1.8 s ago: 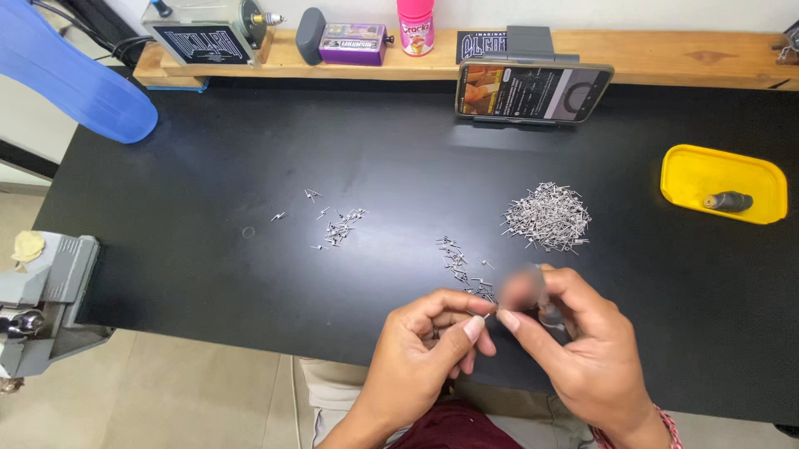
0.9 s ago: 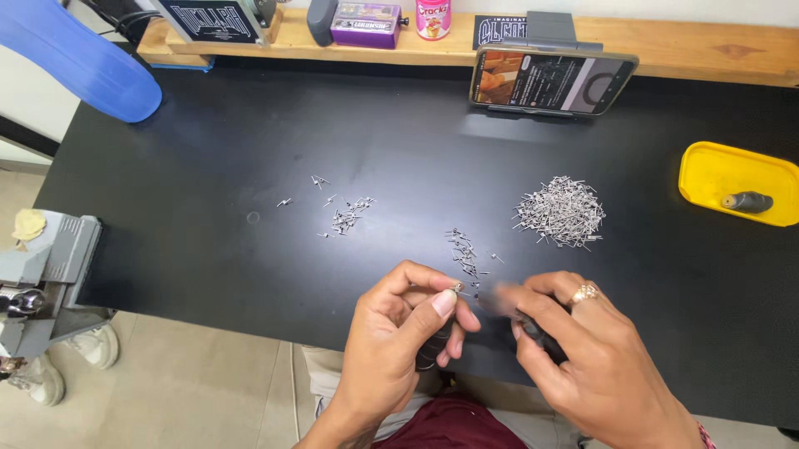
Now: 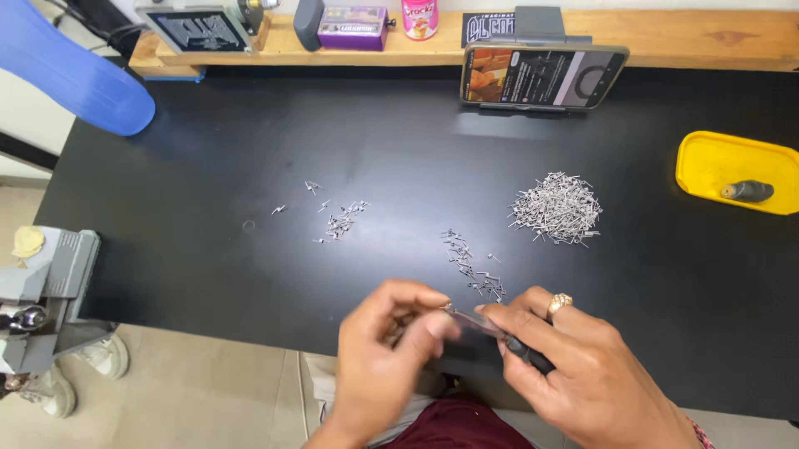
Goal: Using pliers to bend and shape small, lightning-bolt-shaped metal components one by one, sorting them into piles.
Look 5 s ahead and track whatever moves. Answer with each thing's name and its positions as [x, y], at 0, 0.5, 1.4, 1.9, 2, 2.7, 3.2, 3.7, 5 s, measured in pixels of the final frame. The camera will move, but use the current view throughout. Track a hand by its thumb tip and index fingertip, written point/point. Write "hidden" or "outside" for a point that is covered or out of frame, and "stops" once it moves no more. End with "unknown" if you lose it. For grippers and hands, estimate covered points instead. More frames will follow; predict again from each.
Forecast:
black-handled pliers: [504, 338] [510, 343] [500, 348] [524, 346] [524, 309] [508, 309] [555, 298] [547, 280] [505, 314]
black-handled pin tool: [409, 327] [422, 348] [413, 343] [355, 357] [320, 309] [345, 297] [440, 310] [443, 321] [430, 336]
small bunch of metal components: [472, 267] [472, 267] [472, 267] [472, 267] [472, 267] [475, 285] [499, 302] stops
lightning-bolt metal piece: [448, 308] [453, 318] [449, 332] [402, 359] hidden hidden hidden hidden hidden
left hand: [443, 317]/[440, 307] [450, 332]/[443, 328] [444, 337]/[443, 336] [397, 354]/[395, 353] [355, 289]/[352, 286] [364, 273]/[381, 273] [451, 311]/[467, 293] [476, 310]/[483, 304] [455, 306]/[472, 287]
right hand: [508, 349]/[482, 317] [512, 349]/[482, 323] [504, 350]/[480, 317] [523, 356]/[504, 332] [532, 331]/[511, 303] [522, 319]/[494, 309] [559, 298]/[534, 286] [519, 286]/[520, 275] [507, 324]/[490, 303]

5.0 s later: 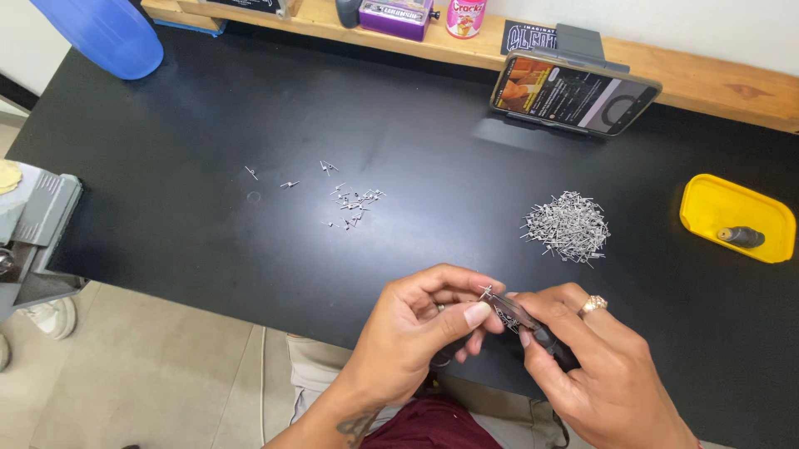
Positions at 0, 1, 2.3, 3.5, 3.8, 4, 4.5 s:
black-handled pliers: [527, 322] [508, 345] [603, 339] [584, 315] [553, 318] [520, 334] [509, 330]
black-handled pin tool: [452, 334] [417, 340] [313, 280] [466, 342] [438, 330] [423, 333] [433, 340]
lightning-bolt metal piece: [487, 293] [467, 316] hidden hidden hidden hidden hidden
lightning-bolt metal piece: hidden hidden hidden [521, 329] [480, 317] [450, 295] [464, 302]
left hand: [483, 308]/[498, 291] [452, 330]/[453, 324] [331, 259]/[334, 254] [496, 333]/[503, 323] [464, 319]/[474, 313] [439, 304]/[443, 298] [450, 309]/[454, 308]
right hand: [528, 332]/[513, 309] [509, 353]/[493, 327] [576, 343]/[579, 322] [538, 321]/[561, 308] [517, 319]/[527, 307] [506, 337]/[495, 312] [506, 331]/[491, 309]

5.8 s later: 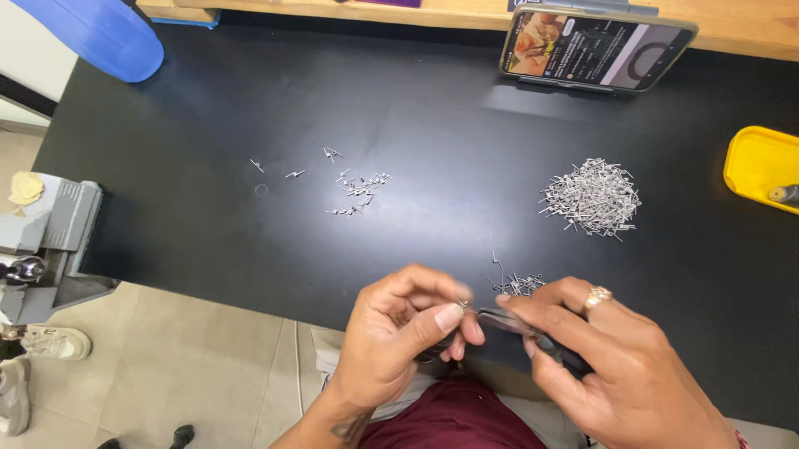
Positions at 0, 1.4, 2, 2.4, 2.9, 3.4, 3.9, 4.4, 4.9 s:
black-handled pliers: [532, 333] [520, 369] [523, 346] [517, 352] [519, 363] [545, 344] [525, 281] [514, 266] [570, 276]
black-handled pin tool: [437, 334] [404, 363] [436, 357] [433, 353] [429, 360] [428, 342] [322, 274] [431, 314] [462, 324]
lightning-bolt metal piece: [466, 304] [432, 365] [465, 331] [462, 333] [460, 343] [445, 318] hidden hidden hidden
left hand: [457, 312]/[464, 300] [426, 364]/[411, 330] [451, 334]/[457, 327] [454, 322]/[455, 329] [461, 355]/[445, 353] [431, 322]/[438, 317] [348, 256]/[338, 196] [458, 300]/[466, 291] [499, 308]/[496, 307]
right hand: [535, 341]/[504, 308] [536, 357]/[501, 329] [529, 347]/[503, 316] [521, 353]/[496, 327] [524, 359]/[499, 336] [549, 352]/[521, 315] [530, 295]/[516, 265] [502, 276]/[494, 266] [525, 297]/[543, 275]

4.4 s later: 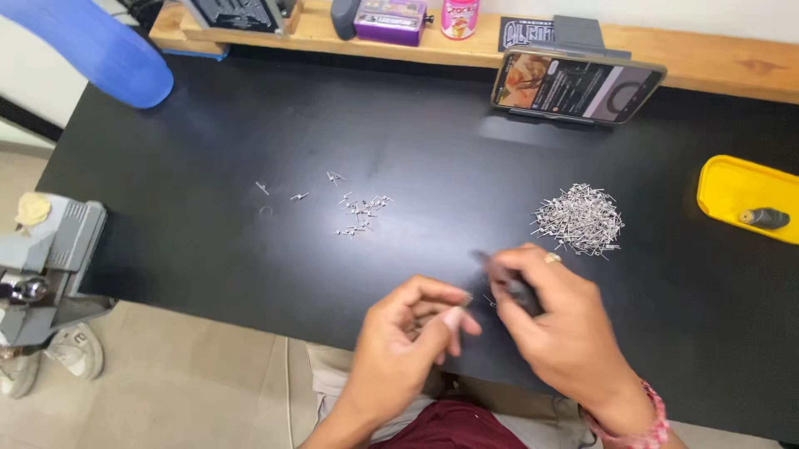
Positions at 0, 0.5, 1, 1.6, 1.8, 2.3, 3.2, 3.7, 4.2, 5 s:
black-handled pliers: [509, 281] [561, 288] [548, 290] [528, 325] [523, 324] [518, 329] [522, 355] [599, 325] [558, 318] [593, 313]
black-handled pin tool: [432, 327] [463, 335] [458, 340] [437, 333] [440, 339] [437, 333] [439, 350] [368, 305] [371, 297] [486, 346]
lightning-bolt metal piece: hidden [506, 310] [501, 318] [463, 291] [468, 295] [470, 300] [469, 330] hidden hidden hidden
left hand: [457, 313]/[465, 304] [497, 319]/[494, 318] [491, 320]/[483, 315] [457, 301]/[462, 296] [460, 306]/[465, 300] [468, 313]/[462, 304] [463, 345]/[459, 338] [393, 286]/[400, 272] [397, 280]/[393, 236] [517, 340]/[533, 320]
right hand: [498, 290]/[491, 281] [521, 308]/[537, 288] [512, 313]/[526, 290] [524, 332]/[509, 307] [525, 331]/[506, 301] [518, 334]/[506, 313] [528, 360]/[501, 335] [599, 338]/[588, 321] [568, 317]/[544, 311] [605, 318]/[583, 301]

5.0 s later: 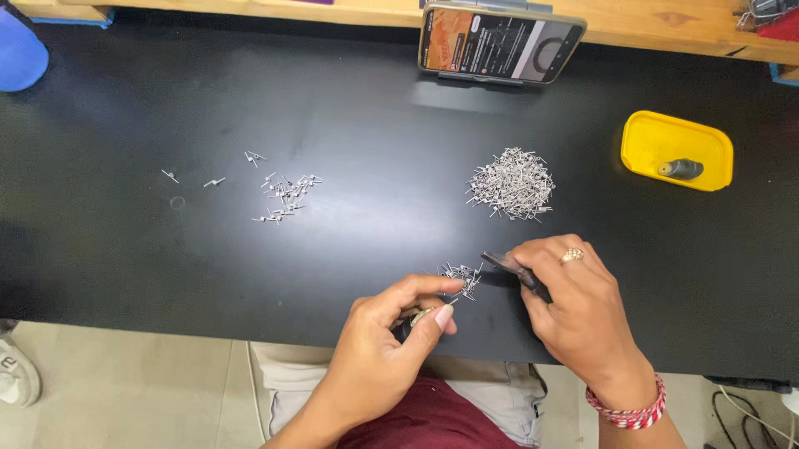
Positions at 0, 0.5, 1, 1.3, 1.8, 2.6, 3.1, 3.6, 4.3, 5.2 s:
black-handled pliers: [523, 276] [558, 288] [527, 300] [523, 301] [462, 303] [460, 314] [463, 321] [459, 329] [507, 274] [502, 301]
black-handled pin tool: [416, 322] [436, 325] [431, 328] [426, 325] [381, 324] [368, 308] [371, 322] [377, 337] [247, 273] [394, 328]
lightning-bolt metal piece: hidden [496, 300] [473, 314] [467, 308] [411, 278] [406, 286] [408, 295] [404, 308] hidden hidden
left hand: [446, 312]/[461, 290] [465, 321]/[470, 283] [461, 324]/[455, 292] [454, 320]/[453, 294] [396, 285]/[406, 284] [407, 296]/[395, 286] [402, 312]/[398, 301] [390, 311]/[401, 307] [273, 244]/[255, 200] [419, 298]/[426, 294]
right hand: [535, 280]/[513, 265] [505, 304]/[527, 285] [485, 313]/[498, 296] [483, 314]/[493, 294] [463, 312]/[442, 284] [458, 321]/[439, 289] [465, 328]/[436, 301] [463, 336]/[433, 311] [516, 271]/[497, 265] [471, 311]/[469, 289]

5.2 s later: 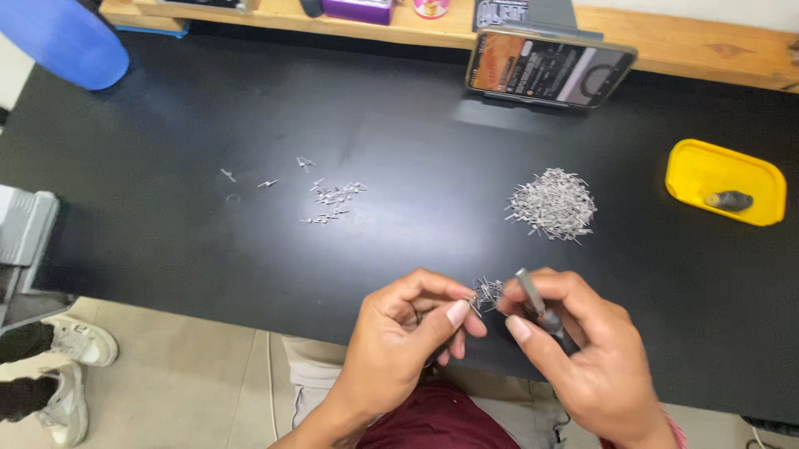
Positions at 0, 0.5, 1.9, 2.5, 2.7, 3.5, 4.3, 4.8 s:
black-handled pliers: [544, 317] [502, 320] [507, 335] [508, 344] [510, 348] [556, 303] [552, 318] [548, 326]
black-handled pin tool: [437, 334] [424, 331] [415, 329] [421, 342] [423, 348] [290, 276] [452, 342] [430, 339]
lightning-bolt metal piece: [474, 306] [454, 290] [456, 308] [454, 320] [456, 322] hidden hidden hidden
lightning-bolt metal piece: hidden hidden hidden hidden hidden hidden [498, 327] [466, 303]
left hand: [463, 307]/[470, 303] [445, 296]/[449, 295] [451, 314]/[444, 307] [452, 337]/[439, 333] [451, 340]/[441, 332] [311, 258]/[297, 194] [489, 332]/[488, 328] [452, 308]/[459, 304]
right hand: [513, 324]/[511, 302] [501, 330]/[481, 305] [507, 344]/[481, 320] [511, 352]/[485, 323] [512, 352]/[487, 328] [552, 306]/[545, 291] [510, 330]/[531, 315] [521, 335]/[514, 312]

